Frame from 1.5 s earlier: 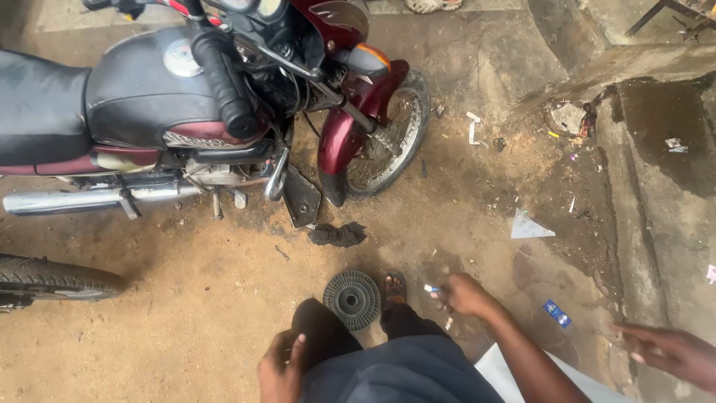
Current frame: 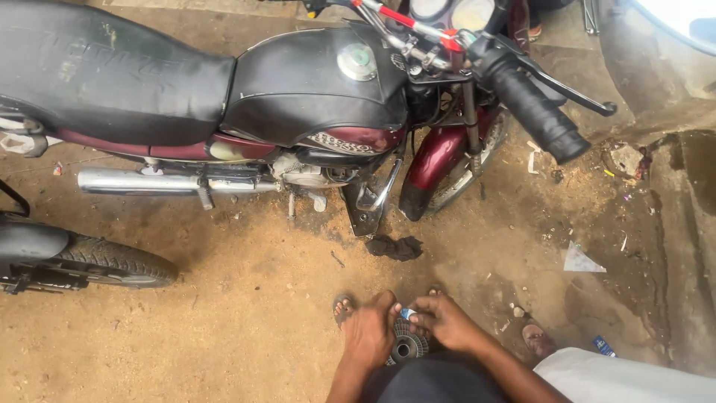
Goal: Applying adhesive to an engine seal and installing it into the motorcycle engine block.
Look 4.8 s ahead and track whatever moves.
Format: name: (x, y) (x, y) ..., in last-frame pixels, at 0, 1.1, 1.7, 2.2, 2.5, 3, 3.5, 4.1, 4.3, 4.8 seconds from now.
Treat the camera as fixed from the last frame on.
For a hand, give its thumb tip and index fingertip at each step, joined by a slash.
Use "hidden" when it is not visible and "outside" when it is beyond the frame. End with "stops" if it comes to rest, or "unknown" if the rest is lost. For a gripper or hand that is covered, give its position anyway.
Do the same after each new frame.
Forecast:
small blue and white adhesive tube: (407, 313) (398, 247) (398, 253) (484, 231) (536, 247) (466, 236) (424, 259) (428, 258) (426, 256) (418, 257)
round metal cap with seal: (365, 211) (365, 211) (365, 211) (365, 211) (365, 211) (377, 221) (398, 264) (404, 257) (403, 259) (400, 264)
left hand: (398, 303)/(391, 310) (373, 227)/(368, 227) (362, 222)/(362, 216) (370, 216)/(367, 208) (362, 223)/(358, 222) (376, 227)/(373, 219) (401, 272)/(396, 263) (404, 261)/(403, 253) (401, 261)/(402, 253) (395, 261)/(399, 261)
right hand: (412, 320)/(408, 322) (403, 249)/(400, 248) (400, 254)/(397, 254) (479, 236)/(476, 233) (533, 248)/(533, 246) (465, 238)/(462, 236) (412, 259)/(409, 260) (415, 261)/(413, 259) (413, 259)/(410, 258) (407, 259)/(404, 261)

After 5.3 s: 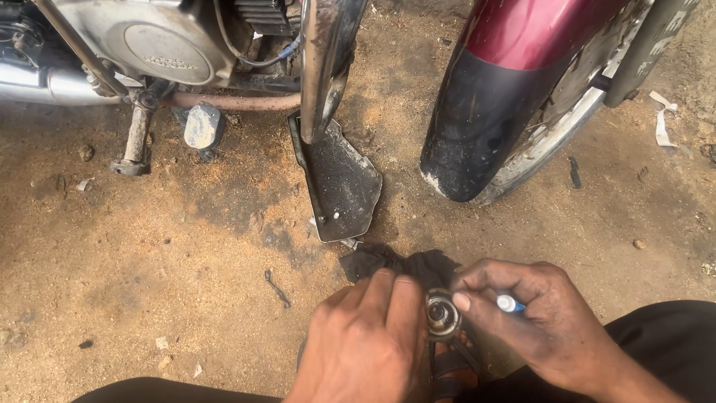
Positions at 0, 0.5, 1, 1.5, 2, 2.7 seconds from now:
small blue and white adhesive tube: (510, 303) (525, 300) (529, 287) (494, 315) (469, 336) (423, 300)
round metal cap with seal: (441, 315) (451, 315) (452, 308) (387, 291) (349, 281) (368, 313)
left hand: (416, 307)/(400, 309) (390, 297)/(390, 294) (469, 351)/(456, 276) unknown
right hand: (465, 304)/(458, 303) (475, 303)/(461, 304) (488, 289)/(469, 296) unknown

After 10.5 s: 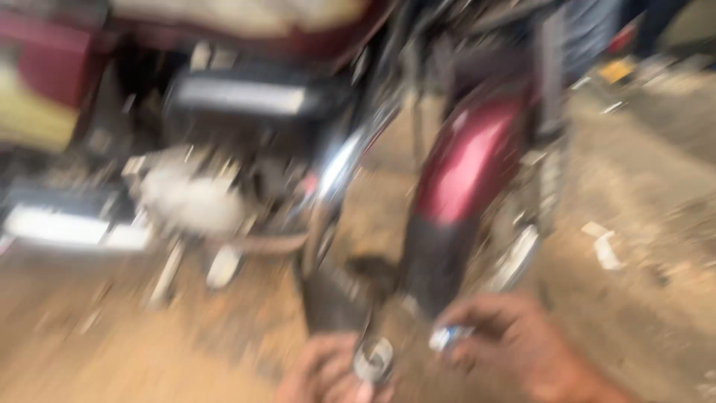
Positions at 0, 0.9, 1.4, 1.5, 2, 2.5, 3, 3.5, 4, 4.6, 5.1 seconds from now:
small blue and white adhesive tube: (450, 336) (437, 367) (438, 379) (439, 380) (443, 378) (441, 373) (441, 378) (432, 382) (425, 387) stops
round metal cap with seal: (373, 359) outside outside outside outside (416, 389) (412, 381) (405, 375) (405, 379) (405, 386) (402, 392)
left hand: (367, 375)/(352, 341) outside/(419, 391) outside/(422, 399) outside outside/(418, 399) (392, 393)/(397, 381) (390, 390)/(392, 378) (388, 389)/(382, 375) (402, 402)/(385, 380) outside/(388, 393) outside/(389, 397)
right hand: (454, 350)/(441, 330) (447, 366)/(432, 347) (442, 366)/(435, 362) (440, 368)/(435, 363) (448, 370)/(443, 365) (449, 366)/(441, 362) (460, 361)/(446, 362) (456, 365)/(439, 365) (442, 370)/(434, 373) (445, 368)/(429, 374) (443, 370)/(432, 379)

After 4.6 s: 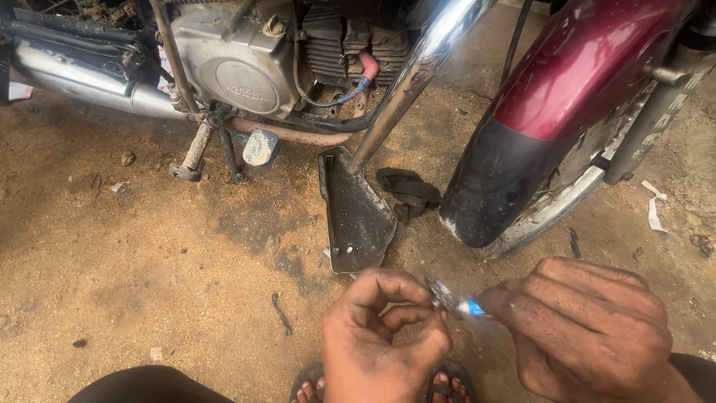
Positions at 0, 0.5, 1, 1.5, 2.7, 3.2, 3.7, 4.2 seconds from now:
small blue and white adhesive tube: (473, 308) (474, 311) (475, 308) (470, 303) (484, 285) (498, 283) (496, 293) (491, 296)
round metal cap with seal: (444, 299) (444, 304) (446, 305) (444, 305) (423, 275) (438, 282) (446, 289) (443, 288)
left hand: (438, 324)/(424, 302) (439, 330)/(429, 307) (443, 331)/(432, 313) (445, 328)/(425, 309) (394, 277)/(399, 253) (415, 288)/(415, 267) (424, 297)/(422, 276) (426, 300)/(422, 283)
right hand: (504, 291)/(489, 294) (501, 292)/(488, 300) (496, 292)/(488, 299) (506, 295)/(484, 295) (501, 289)/(486, 274) (508, 289)/(495, 274) (503, 285)/(505, 275) (495, 290)/(510, 273)

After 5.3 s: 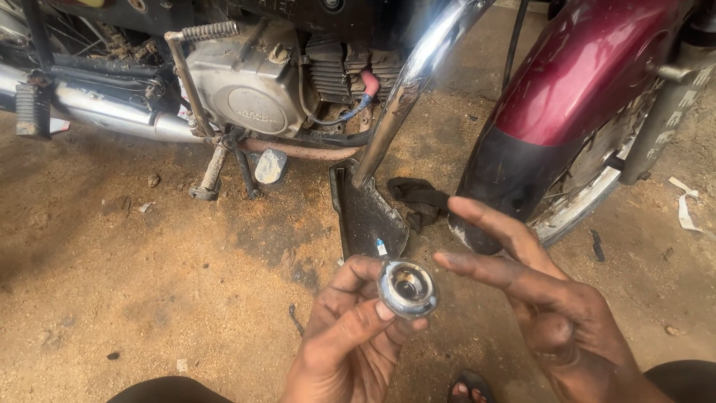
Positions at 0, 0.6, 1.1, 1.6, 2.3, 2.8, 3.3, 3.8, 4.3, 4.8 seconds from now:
round metal cap with seal: (407, 289) (407, 294) (404, 290) (402, 288) (406, 300) (422, 320) (426, 328) (447, 346) (443, 349) (439, 345)
left hand: (381, 301)/(386, 275) (384, 303)/(387, 285) (383, 303)/(379, 290) (387, 308)/(374, 289) (383, 311)/(383, 296) (399, 333)/(395, 307) (413, 343)/(393, 314) (443, 365)/(417, 331) (438, 363)/(418, 333) (432, 368)/(414, 335)
right hand: (560, 314)/(451, 268) (505, 394)/(449, 305) (508, 388)/(444, 306) (438, 390)/(432, 312) outside/(446, 305) (527, 387)/(457, 301) (488, 382)/(458, 312) (507, 374)/(458, 318) (491, 399)/(454, 336) (472, 401)/(486, 346)

